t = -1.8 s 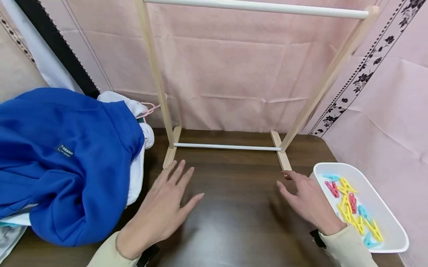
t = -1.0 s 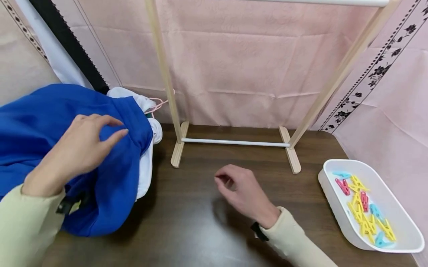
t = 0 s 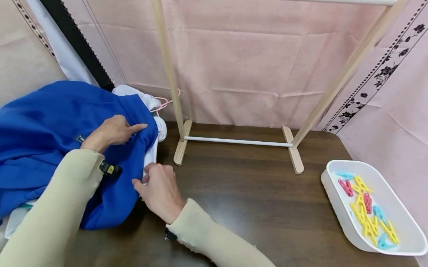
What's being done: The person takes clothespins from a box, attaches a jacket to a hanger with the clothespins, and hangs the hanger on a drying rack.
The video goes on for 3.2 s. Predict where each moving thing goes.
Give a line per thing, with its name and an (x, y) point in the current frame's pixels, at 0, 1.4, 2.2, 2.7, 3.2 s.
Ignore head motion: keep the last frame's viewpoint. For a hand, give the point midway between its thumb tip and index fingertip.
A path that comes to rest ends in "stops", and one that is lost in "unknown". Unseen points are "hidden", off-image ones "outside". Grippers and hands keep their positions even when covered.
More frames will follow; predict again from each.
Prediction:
blue jacket: (80, 150) (72, 150) (70, 148) (64, 150) (64, 149)
pink hanger: (158, 108) (129, 83) (141, 87) (147, 95) (140, 95)
left hand: (136, 133) (123, 115) (132, 114) (136, 118) (128, 114)
right hand: (134, 179) (126, 179) (124, 190) (125, 195) (123, 198)

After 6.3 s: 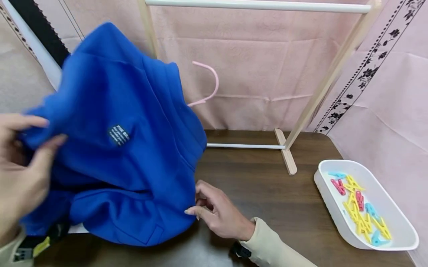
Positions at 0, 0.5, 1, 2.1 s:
blue jacket: (120, 148) (134, 160) (129, 150) hidden
pink hanger: (195, 102) (208, 133) (203, 129) hidden
left hand: (67, 132) (117, 196) (97, 165) unknown
right hand: (189, 209) (194, 218) (192, 213) unknown

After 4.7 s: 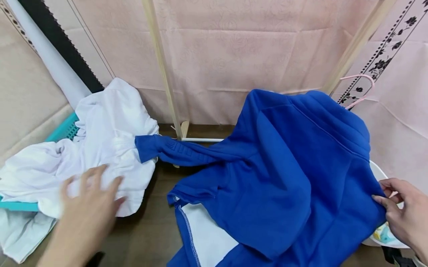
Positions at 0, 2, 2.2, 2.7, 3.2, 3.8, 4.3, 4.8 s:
blue jacket: (278, 185) (261, 167) (263, 166) (261, 168) (253, 177) (247, 184) stops
pink hanger: (353, 104) (301, 60) (306, 54) (289, 57) (253, 89) (241, 106) (247, 108) (252, 113)
right hand: (379, 192) (372, 128) (378, 124) (371, 119) (341, 126) (331, 142) (363, 176) (361, 186)

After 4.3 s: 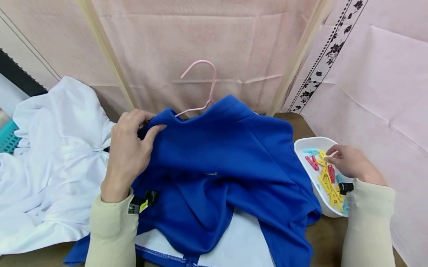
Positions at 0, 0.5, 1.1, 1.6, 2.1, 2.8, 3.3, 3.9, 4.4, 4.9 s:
pink hanger: (209, 101) (214, 106) (213, 107) (214, 107) (216, 108) (220, 115) (218, 111) stops
yellow clothespin: (323, 162) (323, 163) (326, 152) (324, 144) (324, 126) (281, 129) (279, 124) stops
yellow clothespin: (323, 156) (323, 156) (323, 156) (323, 156) (323, 156) (323, 156) (323, 156) (323, 156) (326, 162) (330, 147)
right hand: (325, 158) (324, 166) (323, 155) (325, 140) (326, 122) (285, 127) (295, 117) (328, 153) (320, 167) (326, 147)

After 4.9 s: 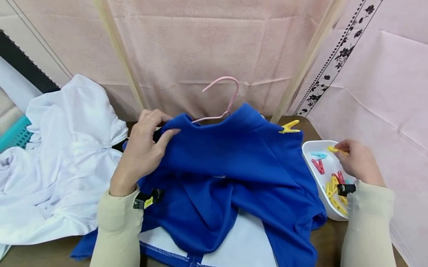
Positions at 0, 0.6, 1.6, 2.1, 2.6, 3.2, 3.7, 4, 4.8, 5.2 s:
pink hanger: (227, 111) (230, 113) (230, 103) (226, 105) (235, 101) (243, 98) (240, 98) (238, 97) (245, 103) (246, 120)
yellow clothespin: (290, 128) (290, 128) (290, 128) (290, 128) (290, 128) (290, 128) (290, 128) (290, 128) (290, 128) (288, 160)
yellow clothespin: (338, 151) (272, 137) (238, 136) (229, 140) (165, 116) (153, 128) (164, 132) (166, 130) (163, 125) (164, 119)
left hand: (176, 128) (181, 130) (233, 140) (231, 138) (169, 110) (148, 122) (162, 127) (166, 125) (167, 124) (170, 118)
right hand: (333, 150) (273, 136) (239, 133) (237, 138) (242, 134) (249, 130) (248, 130) (247, 129) (272, 130) (269, 146)

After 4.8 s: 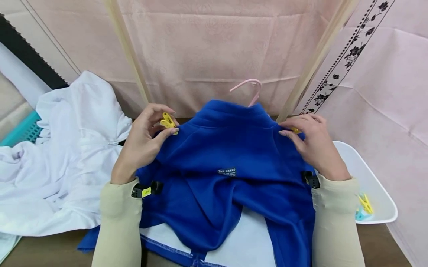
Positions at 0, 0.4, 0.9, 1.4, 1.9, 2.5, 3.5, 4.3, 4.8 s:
blue jacket: (225, 180) (225, 182) (221, 188) (219, 184) (218, 176) (221, 167) (183, 141) (164, 137) (170, 133)
pink hanger: (252, 102) (252, 120) (223, 148) (227, 96) (230, 71) (246, 47) outside (157, 24) (167, 24)
yellow clothespin: (296, 131) (295, 159) (293, 204) (277, 197) (286, 190) (283, 194) (123, 90) (68, 84) (80, 86)
yellow clothespin: (169, 123) (170, 117) (176, 116) (189, 93) (188, 77) (211, 57) hidden (204, 32) (188, 19)
left hand: (173, 122) (176, 116) (178, 113) (193, 119) (230, 192) (248, 158) (125, 104) (71, 94) (177, 183)
right hand: (279, 129) (275, 146) (264, 188) (250, 168) (252, 156) (248, 141) (155, 52) (185, 63) (226, 100)

